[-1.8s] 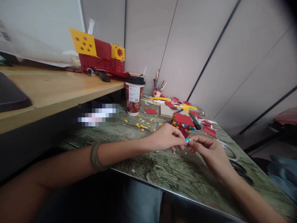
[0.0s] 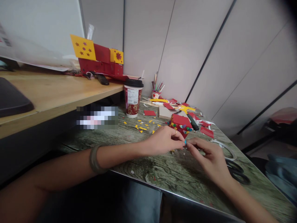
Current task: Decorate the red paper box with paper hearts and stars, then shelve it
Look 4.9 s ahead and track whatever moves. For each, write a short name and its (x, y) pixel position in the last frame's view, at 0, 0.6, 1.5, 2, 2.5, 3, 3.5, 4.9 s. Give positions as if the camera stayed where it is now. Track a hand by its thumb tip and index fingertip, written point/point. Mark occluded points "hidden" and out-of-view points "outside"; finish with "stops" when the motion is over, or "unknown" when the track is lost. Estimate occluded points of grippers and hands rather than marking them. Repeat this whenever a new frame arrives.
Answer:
left hand: (183, 145)/(185, 148) (185, 145)/(187, 149) (183, 145)/(185, 150) (182, 145)/(184, 150) (183, 142)/(182, 148) (181, 145)/(183, 147) (182, 145)/(184, 148) (186, 137)/(186, 137)

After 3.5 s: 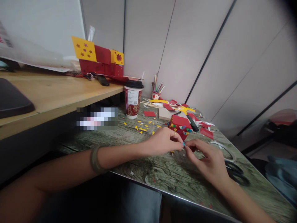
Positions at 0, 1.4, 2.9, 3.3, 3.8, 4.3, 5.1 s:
blue paper heart: (184, 144) hidden (174, 127) (174, 125) (178, 127) (181, 128) (179, 125)
yellow paper heart: (172, 150) (172, 150) (169, 150) (176, 140) (186, 129) hidden hidden
left hand: (182, 146)/(184, 149) (185, 138)/(186, 138) (175, 126)/(175, 126) (174, 123)/(175, 124) (178, 128)/(178, 127) (180, 128)/(178, 127) (179, 125)/(178, 124)
right hand: (188, 147)/(186, 151) (189, 146)/(189, 149) (172, 152)/(169, 152) (177, 138)/(179, 142) (188, 128)/(189, 124) (187, 132)/(186, 129) (190, 127)/(190, 128)

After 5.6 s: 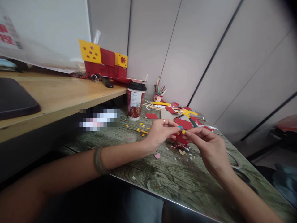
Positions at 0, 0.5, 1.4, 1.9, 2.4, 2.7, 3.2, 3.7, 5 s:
blue paper heart: (181, 128) (185, 130) (187, 132) (189, 133) (189, 133) (189, 133) (190, 134) hidden hidden
yellow paper heart: (184, 132) (186, 131) (189, 133) stops
left hand: (182, 129)/(180, 128) (186, 130)/(185, 128) (187, 133)/(188, 131) (187, 135)/(188, 132) (187, 135)/(188, 133) (186, 136)/(188, 134) (188, 137)/(191, 135) (191, 141)/(192, 137) (188, 133)/(188, 134)
right hand: (187, 133)/(187, 133) (190, 131)/(196, 129) (193, 134)/(204, 134) (194, 136)/(204, 136) (194, 136)/(204, 136) (194, 136)/(204, 136) (194, 136)/(201, 134) (193, 137)/(200, 134) (192, 135)/(189, 137)

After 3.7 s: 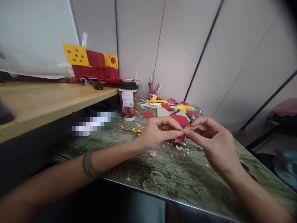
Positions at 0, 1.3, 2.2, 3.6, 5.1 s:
blue paper heart: hidden hidden (179, 130) (166, 118) (172, 121)
pink paper heart: (153, 154) (153, 154) (153, 154) (153, 154) (177, 126)
left hand: (183, 135)/(183, 131) (180, 128)/(181, 128) (180, 129)/(181, 126) (166, 118)/(168, 117) (173, 120)/(174, 122)
right hand: (185, 131)/(192, 127) (184, 129)/(182, 131) (183, 129)/(183, 132) (151, 157)/(149, 152) (178, 126)/(179, 122)

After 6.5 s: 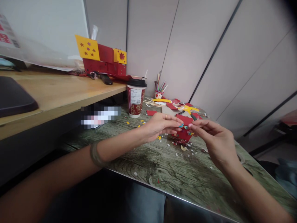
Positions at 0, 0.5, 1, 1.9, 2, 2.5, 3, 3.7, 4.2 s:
blue paper heart: (181, 126) hidden hidden (184, 132) (183, 132) hidden hidden hidden hidden
pink paper heart: (190, 125) (194, 123) (193, 126) (187, 131) (186, 130) (184, 132) stops
left hand: (182, 125)/(184, 124) (184, 123)/(187, 123) (185, 126)/(188, 124) (183, 131)/(185, 130) stops
right hand: (191, 127)/(192, 124) (196, 123)/(197, 122) (194, 126)/(195, 125) (190, 131)/(189, 132) (189, 131)/(188, 132) (186, 132)/(190, 131) stops

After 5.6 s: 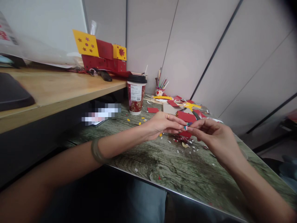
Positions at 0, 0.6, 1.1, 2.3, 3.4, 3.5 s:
left hand: (184, 128)/(187, 124) (186, 127)/(186, 124) (186, 130)/(186, 127) (189, 126)/(188, 125) (188, 122)/(193, 126) (188, 123)/(193, 126)
right hand: (187, 128)/(191, 130) (192, 123)/(193, 132) (187, 129)/(186, 135) (192, 122)/(190, 135) (200, 122)/(196, 127) (199, 122)/(196, 126)

